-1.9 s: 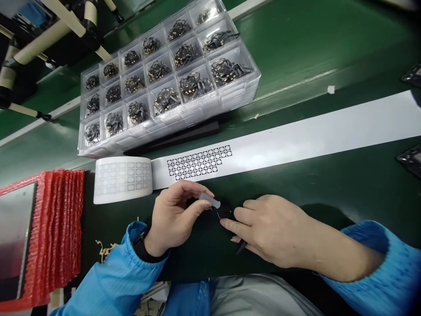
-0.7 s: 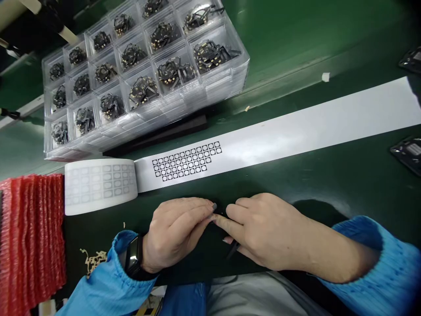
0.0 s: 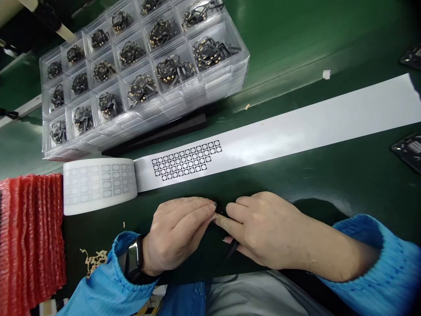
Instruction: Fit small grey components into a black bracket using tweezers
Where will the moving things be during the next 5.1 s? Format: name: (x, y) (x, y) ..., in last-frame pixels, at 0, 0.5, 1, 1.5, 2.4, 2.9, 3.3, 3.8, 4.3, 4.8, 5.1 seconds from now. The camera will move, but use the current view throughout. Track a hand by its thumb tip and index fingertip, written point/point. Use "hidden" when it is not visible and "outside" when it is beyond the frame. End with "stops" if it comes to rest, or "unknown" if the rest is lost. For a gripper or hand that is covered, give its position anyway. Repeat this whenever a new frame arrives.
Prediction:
small grey cylindrical stick: (214, 205) (212, 209) (189, 191) (193, 196) (184, 194) (187, 201) (190, 207) (195, 216) (206, 220) (208, 229) (207, 230)
black tweezers: (234, 247) (233, 246) (237, 247) (237, 247) (237, 246) (245, 192) (243, 197) (231, 221) (247, 227) (248, 232) (249, 229)
left hand: (209, 215)/(216, 212) (208, 213)/(215, 214) (194, 195)/(190, 185) (197, 200)/(195, 190) (186, 195)/(198, 186) (206, 221)/(203, 210) (189, 203)/(203, 184) (186, 200)/(193, 184) (204, 213)/(216, 214) (206, 222)/(214, 225) (207, 223)/(215, 228)
right hand: (229, 232)/(217, 220) (225, 235)/(214, 217) (228, 234)/(213, 215) (228, 232)/(213, 217) (228, 235)/(214, 219) (235, 198)/(225, 197) (229, 205)/(223, 206) (204, 230)/(201, 222) (215, 225)/(210, 235) (215, 230)/(211, 238) (214, 229)/(212, 235)

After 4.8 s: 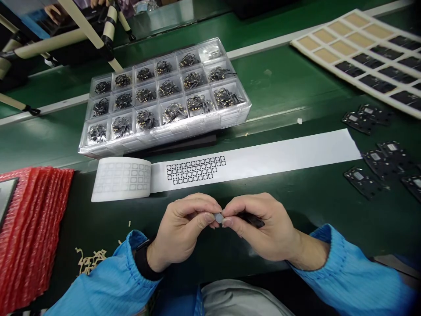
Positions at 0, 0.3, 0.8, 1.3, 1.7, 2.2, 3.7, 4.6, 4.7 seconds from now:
small grey cylindrical stick: (219, 218) (219, 219) (219, 220) (219, 219) (219, 223) (220, 225) (218, 214) (202, 198) (202, 197)
black tweezers: (250, 219) (251, 218) (252, 218) (249, 220) (247, 224) (249, 226) (253, 225) (230, 240) (230, 240)
left hand: (218, 212)/(224, 215) (218, 215)/(225, 217) (217, 220)/(222, 219) (219, 222)/(219, 217) (218, 226)/(220, 216) (217, 226)/(222, 216) (216, 216)/(215, 212) (206, 197)/(205, 185) (205, 194)/(205, 185)
right hand: (225, 219)/(222, 224) (224, 219)/(222, 223) (227, 218)/(221, 222) (224, 225)/(217, 220) (222, 226)/(216, 221) (221, 228)/(216, 223) (223, 219)/(218, 215) (225, 228)/(212, 218) (224, 229)/(211, 218)

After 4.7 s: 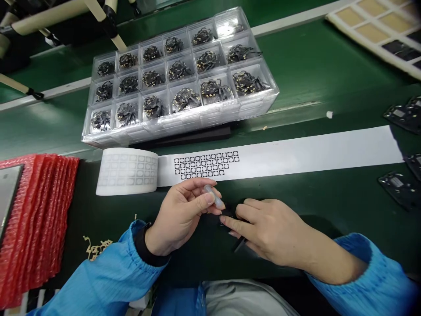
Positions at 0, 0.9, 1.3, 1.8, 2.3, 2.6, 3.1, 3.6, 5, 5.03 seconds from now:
left hand: (217, 194)/(217, 183) (221, 216)/(231, 214) (220, 216)/(230, 214) (221, 218)/(230, 215) (221, 220)/(233, 215) (221, 219)/(233, 214) (220, 217)/(235, 214) (219, 215)/(236, 214) (214, 203)/(219, 206) (214, 203)/(219, 207)
right hand: (234, 229)/(220, 217) (236, 235)/(225, 221) (235, 234)/(225, 222) (235, 232)/(225, 222) (240, 231)/(228, 226) (239, 231)/(226, 224) (237, 232)/(228, 225) (237, 233)/(226, 224) (235, 231)/(221, 217) (235, 231)/(221, 218)

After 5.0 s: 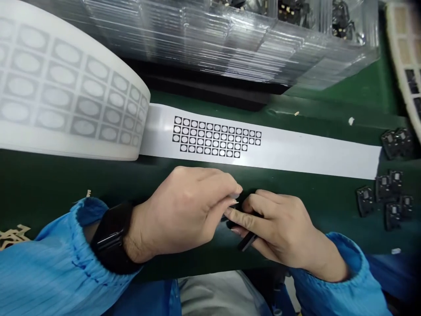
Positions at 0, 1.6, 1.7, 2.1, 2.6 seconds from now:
black tweezers: (249, 240) hidden hidden (263, 249) (292, 203)
left hand: (229, 193)/(235, 199) (215, 217)/(214, 200) (209, 217)/(213, 205) (205, 217)/(207, 223) (209, 211)/(210, 205)

